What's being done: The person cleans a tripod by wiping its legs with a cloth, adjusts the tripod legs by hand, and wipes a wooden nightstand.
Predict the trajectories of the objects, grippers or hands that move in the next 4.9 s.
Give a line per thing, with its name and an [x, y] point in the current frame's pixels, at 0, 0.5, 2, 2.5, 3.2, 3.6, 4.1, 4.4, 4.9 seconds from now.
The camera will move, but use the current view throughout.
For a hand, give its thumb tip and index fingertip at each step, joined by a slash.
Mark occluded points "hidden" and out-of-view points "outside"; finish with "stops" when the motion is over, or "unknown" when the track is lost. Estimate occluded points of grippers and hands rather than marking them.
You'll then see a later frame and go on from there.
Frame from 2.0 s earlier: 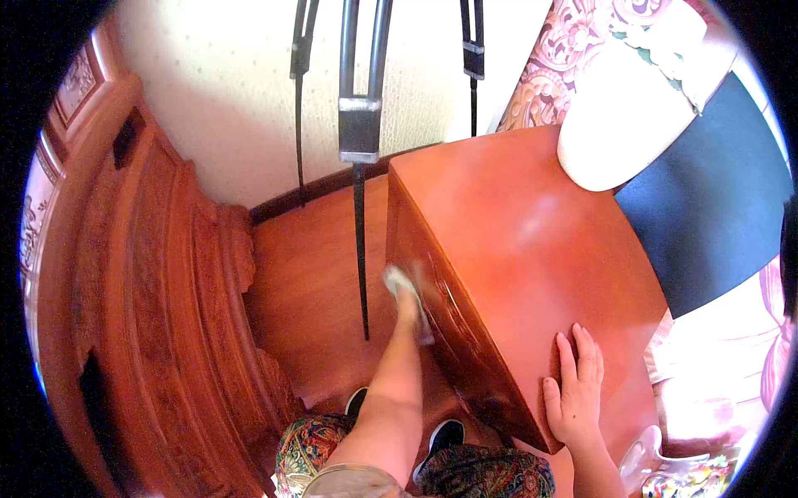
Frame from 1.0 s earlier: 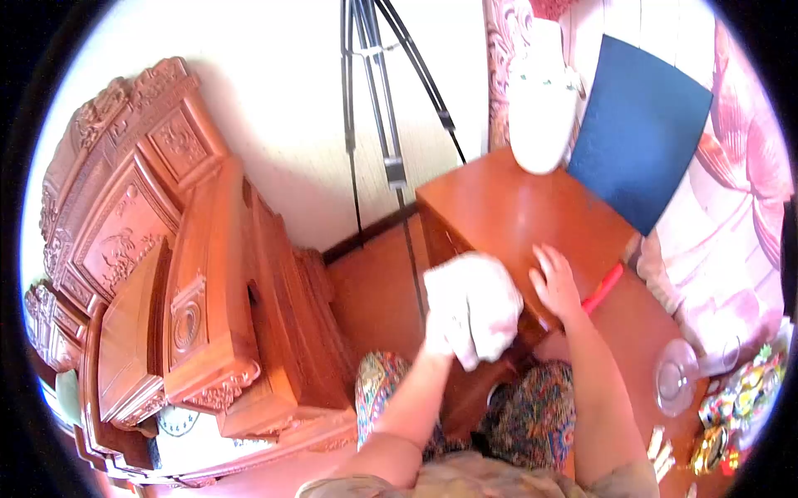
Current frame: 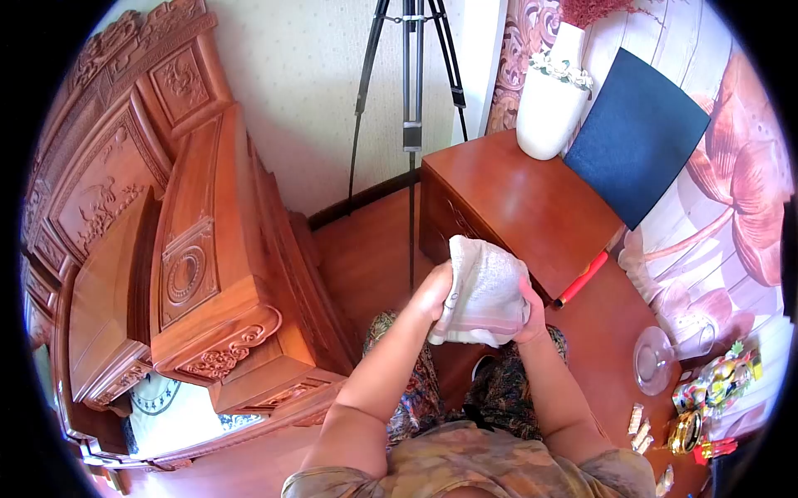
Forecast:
white cloth with pink stripe: [481, 291] [457, 214] [412, 234] [410, 278] [417, 222] [417, 204] [411, 289] [421, 288] [452, 205]
left hand: [466, 256]/[481, 263] [381, 185]/[389, 179] [407, 148]/[403, 134] [413, 149]/[405, 135] [410, 150]/[402, 136] [409, 148]/[401, 135] [410, 148]/[400, 136] [408, 149]/[399, 135] [404, 149]/[403, 144]
right hand: [529, 277]/[502, 268] [481, 195]/[459, 192] [402, 237]/[407, 231] [405, 276]/[406, 283] [403, 225]/[407, 215] [403, 208]/[409, 192] [407, 289]/[407, 288] [414, 288]/[413, 290] [464, 194]/[461, 189]

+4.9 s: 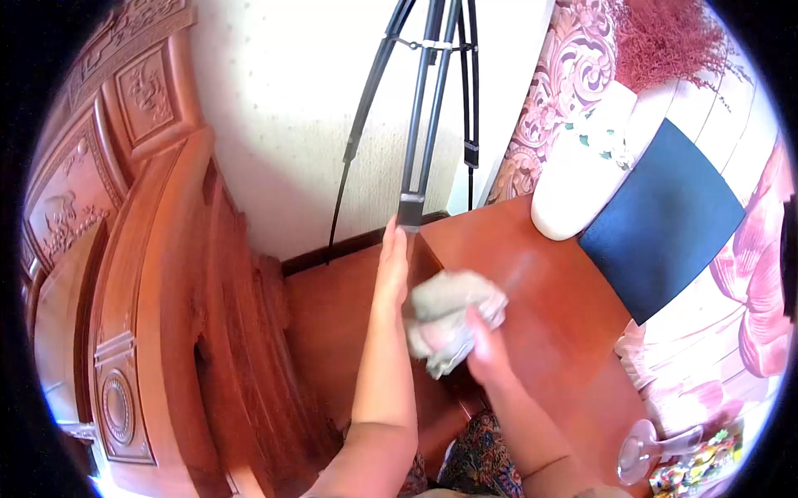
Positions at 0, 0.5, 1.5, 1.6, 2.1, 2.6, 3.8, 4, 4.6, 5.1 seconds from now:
white cloth with pink stripe: [451, 317] [421, 169] [404, 190] [408, 191] [426, 57] [416, 188] [465, 96] [431, 108] [418, 183] [428, 146]
left hand: [398, 230]/[397, 217] [375, 232]/[389, 217] [368, 232]/[397, 216] [387, 226]/[400, 213] [412, 233]/[404, 217] stops
right hand: [470, 309]/[464, 293] [426, 186]/[420, 154] [415, 208]/[403, 192] [419, 210]/[396, 198] [443, 82]/[418, 65] [430, 200]/[410, 191] [476, 57]/[462, 61] [448, 59]/[431, 73] [433, 139]/[426, 144] [446, 94]/[436, 105]

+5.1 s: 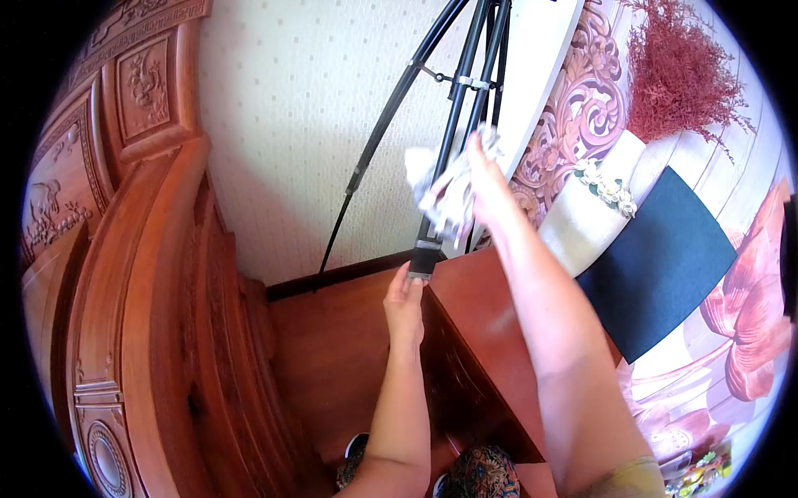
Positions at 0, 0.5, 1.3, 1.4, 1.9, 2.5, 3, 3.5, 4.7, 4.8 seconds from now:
white cloth with pink stripe: [446, 189] [434, 234] [435, 282] [422, 298] [356, 271] [428, 213] [454, 107] [447, 173] [444, 156] [434, 185]
left hand: [421, 279]/[412, 262] [419, 279]/[410, 262] [399, 276]/[403, 273] [401, 278]/[405, 273] [392, 240]/[385, 229] [440, 206]/[427, 191] [453, 90]/[457, 80] [449, 158]/[443, 150] [443, 147]/[441, 134] [434, 176]/[434, 170]
right hand: [474, 136]/[457, 145] [461, 185]/[434, 201] [510, 234]/[463, 230] [474, 241]/[448, 245] [421, 269]/[417, 259] [416, 297]/[413, 292] stops

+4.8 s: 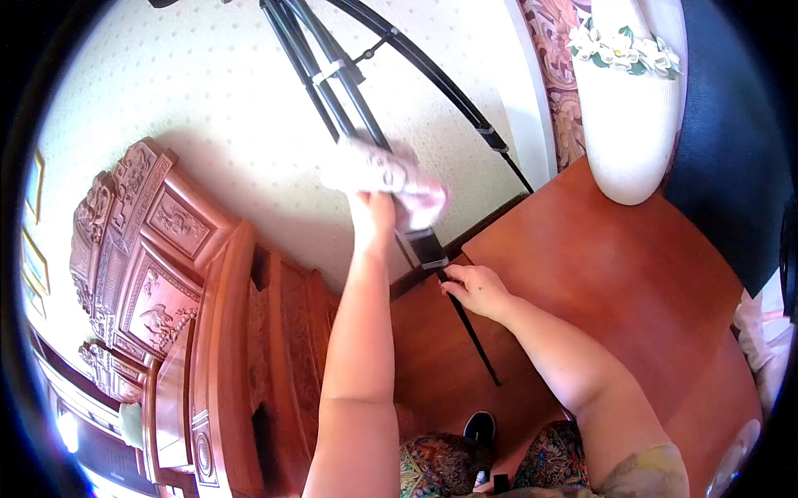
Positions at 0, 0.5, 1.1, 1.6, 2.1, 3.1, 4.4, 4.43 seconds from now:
white cloth with pink stripe: [387, 178] [410, 230] [408, 387] [457, 409] [480, 420] [445, 349] stops
black tripod: [355, 106] [355, 106] [355, 106] [355, 106] [355, 106] [373, 146] [322, 124] [320, 125]
left hand: [377, 172]/[381, 163] [404, 227]/[400, 213] [392, 355]/[405, 365] [464, 401]/[474, 380] [468, 404]/[477, 392] [364, 168]/[350, 162] [327, 219]/[321, 219] [325, 222]/[319, 222]
right hand: [444, 287]/[446, 276] [446, 290]/[445, 279] [459, 274]/[451, 263] [495, 384]/[473, 383] [500, 404]/[481, 392] [453, 339]/[465, 303] [451, 337]/[452, 305] [451, 337]/[452, 306]

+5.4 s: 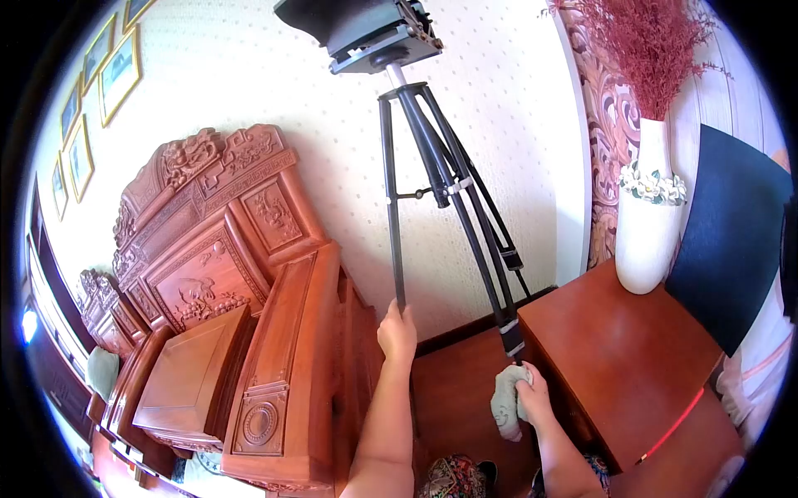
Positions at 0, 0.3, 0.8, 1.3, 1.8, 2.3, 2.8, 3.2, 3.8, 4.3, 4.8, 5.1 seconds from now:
white cloth with pink stripe: [509, 397] [515, 403] [529, 417] [525, 415] [397, 145] [422, 161] [424, 179] [422, 128] [425, 155] [419, 138] [441, 208] [441, 291]
left hand: [407, 308]/[398, 301] [406, 316]/[396, 308] [415, 317]/[409, 311] [413, 322]/[406, 315] [413, 324]/[406, 315] [413, 325]/[406, 316] [412, 329]/[404, 316] [417, 332]/[407, 316] [413, 331]/[406, 316] [411, 327]/[406, 316] [410, 326]/[407, 317] [416, 329]/[409, 317]
right hand: [519, 383]/[519, 363] [524, 389]/[524, 369] [545, 404]/[547, 392] [549, 390]/[545, 376] [398, 98]/[409, 60] [446, 212]/[435, 194] [426, 244]/[424, 199] [414, 181]/[428, 135] [423, 207]/[428, 176] [424, 188]/[423, 165] [447, 239]/[432, 222] [445, 300]/[460, 269]

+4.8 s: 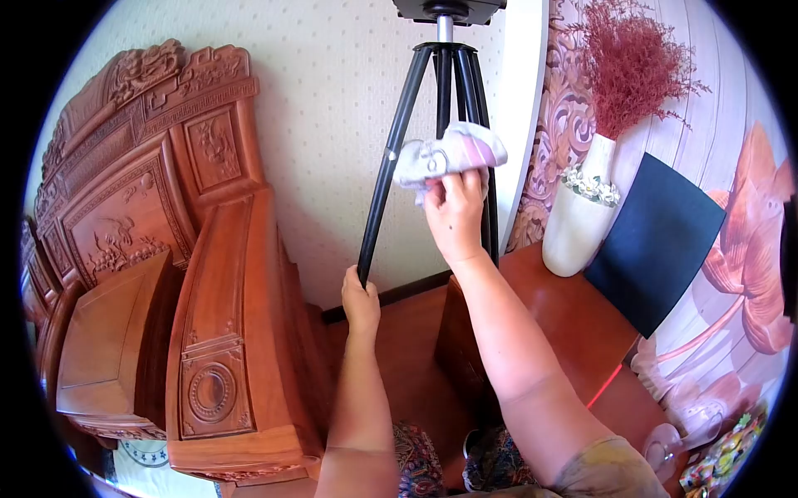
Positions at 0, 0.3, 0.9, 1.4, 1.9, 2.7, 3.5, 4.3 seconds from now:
white cloth with pink stripe: [448, 156] [421, 237] [426, 189] [426, 214] [430, 236] [337, 277] [388, 75] [398, 129]
left hand: [363, 278]/[360, 268] [366, 283]/[360, 270] [364, 284]/[361, 270] [365, 284]/[362, 270] [346, 285]/[334, 265] [345, 249]/[336, 248] [411, 66]/[408, 55] [428, 102]/[415, 94]
right hand: [442, 185]/[440, 166] [426, 245]/[442, 218] [464, 175]/[450, 166] [458, 191]/[441, 188] [465, 199]/[440, 201] [477, 238]/[509, 205] [474, 253]/[488, 228] [474, 252]/[491, 227]

